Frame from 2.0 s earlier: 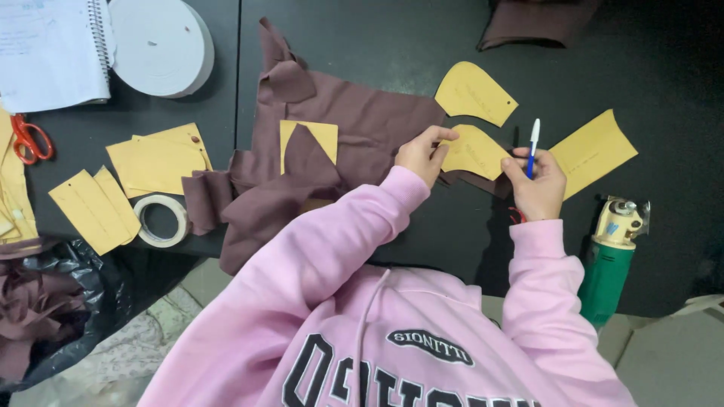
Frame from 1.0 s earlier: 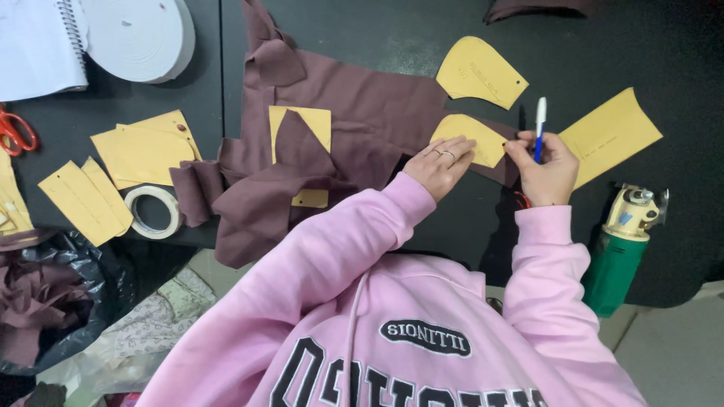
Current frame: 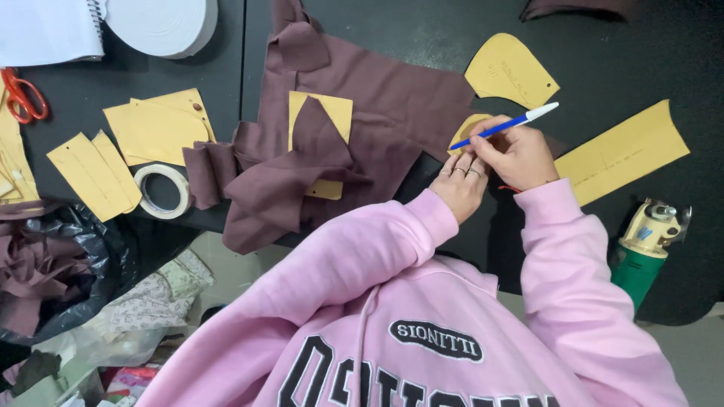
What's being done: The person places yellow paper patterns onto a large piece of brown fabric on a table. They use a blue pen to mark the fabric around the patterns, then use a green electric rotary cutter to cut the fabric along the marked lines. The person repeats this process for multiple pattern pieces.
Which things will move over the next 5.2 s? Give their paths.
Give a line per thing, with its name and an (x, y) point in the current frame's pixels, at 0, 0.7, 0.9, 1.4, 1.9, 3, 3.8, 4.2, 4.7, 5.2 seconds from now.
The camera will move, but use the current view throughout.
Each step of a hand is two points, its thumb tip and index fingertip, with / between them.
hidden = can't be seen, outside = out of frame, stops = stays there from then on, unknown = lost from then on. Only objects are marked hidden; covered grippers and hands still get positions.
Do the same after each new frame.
blue pen with white cap: (503, 127) (544, 121) (561, 143) (548, 168) (546, 197) (509, 160) (526, 156) (540, 144) (575, 145) (547, 208)
curved yellow paper pattern: (473, 131) (477, 137) (482, 139) (474, 138) (479, 140) (486, 134) (481, 132) (481, 130) (488, 130) (391, 56)
large brown fabric piece: (376, 107) (376, 107) (376, 107) (376, 107) (376, 107) (376, 107) (376, 107) (376, 107) (376, 107) (395, 127)
left hand: (477, 186)/(483, 161) (480, 177)/(487, 149) (481, 177)/(490, 153) (487, 174)/(511, 148) (498, 167)/(508, 147) (456, 145)/(468, 141) (451, 150)/(469, 140) (456, 155)/(482, 132) (455, 153)/(475, 114) (387, 82)/(362, 55)
right hand: (476, 138)/(474, 133) (510, 117)/(512, 112) (529, 133)/(532, 127) (527, 154)/(532, 148) (534, 171)/(539, 162) (480, 157)/(479, 150) (489, 157)/(487, 154) (502, 150)/(501, 145) (534, 159)/(535, 160) (605, 251)/(654, 248)

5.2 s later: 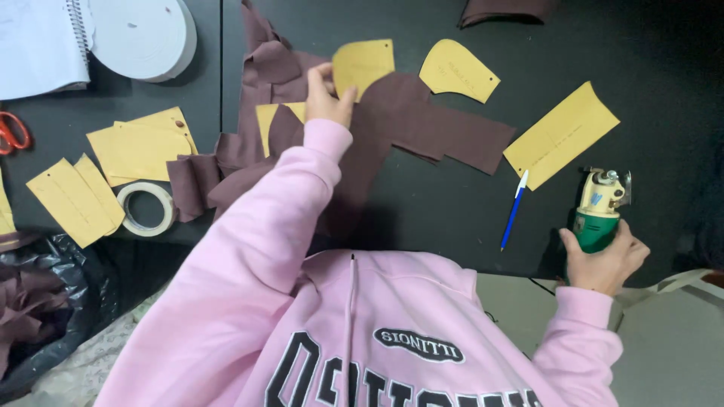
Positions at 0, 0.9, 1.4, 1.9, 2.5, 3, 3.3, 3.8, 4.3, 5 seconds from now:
curved yellow paper pattern: (362, 67) (349, 52) stops
green electric rotary cutter: (596, 223) (464, 204) (441, 169) (443, 154) (449, 141) (504, 136) (503, 120) (483, 107) (460, 97) (428, 88)
large brown fabric piece: (369, 127) (364, 124) (361, 121) (361, 119) (359, 117) (348, 115) (344, 111) stops
left hand: (359, 88)/(334, 64) (456, 173)/(473, 152) (454, 170)/(472, 153) (455, 169)/(473, 154) (454, 169)/(472, 155) (457, 166)/(470, 153) (454, 166)/(469, 154) (451, 165)/(468, 150) stops
right hand: (572, 235)/(615, 228) (467, 226)/(481, 222) (473, 199)/(485, 195) (485, 181)/(496, 176) (496, 166)/(503, 165) (543, 182)/(553, 147) (554, 170)/(552, 126) (544, 155)/(540, 113) (529, 144)/(526, 107) (511, 132)/(509, 93)

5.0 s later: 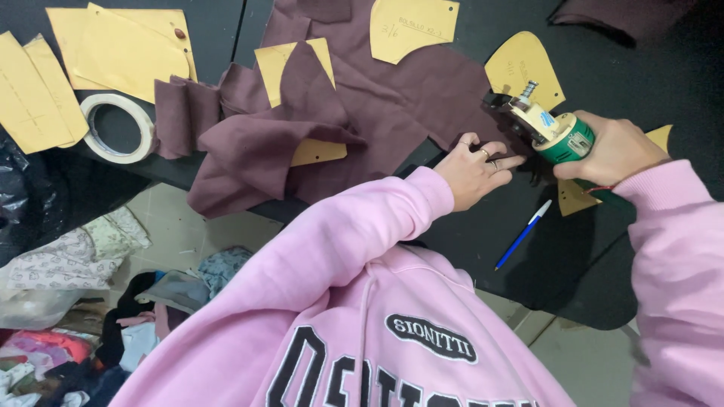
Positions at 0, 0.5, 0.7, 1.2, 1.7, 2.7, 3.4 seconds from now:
green electric rotary cutter: (562, 139) (555, 123) (553, 121) (590, 207) (578, 259) (556, 282) (505, 256)
small brown fabric scrap: hidden hidden hidden (543, 144) (539, 181) (492, 198) (459, 189)
left hand: (482, 185)/(502, 174) (483, 185)/(501, 175) (481, 185)/(502, 173) (473, 186)/(497, 172) (469, 204)/(483, 194) (454, 200)/(456, 201) (461, 211)/(454, 194)
right hand: (557, 173)/(567, 130) (555, 161)/(564, 113) (555, 161)/(565, 111) (574, 234)/(592, 192) (561, 278)/(574, 241) (528, 295)/(545, 261) (477, 265)/(501, 233)

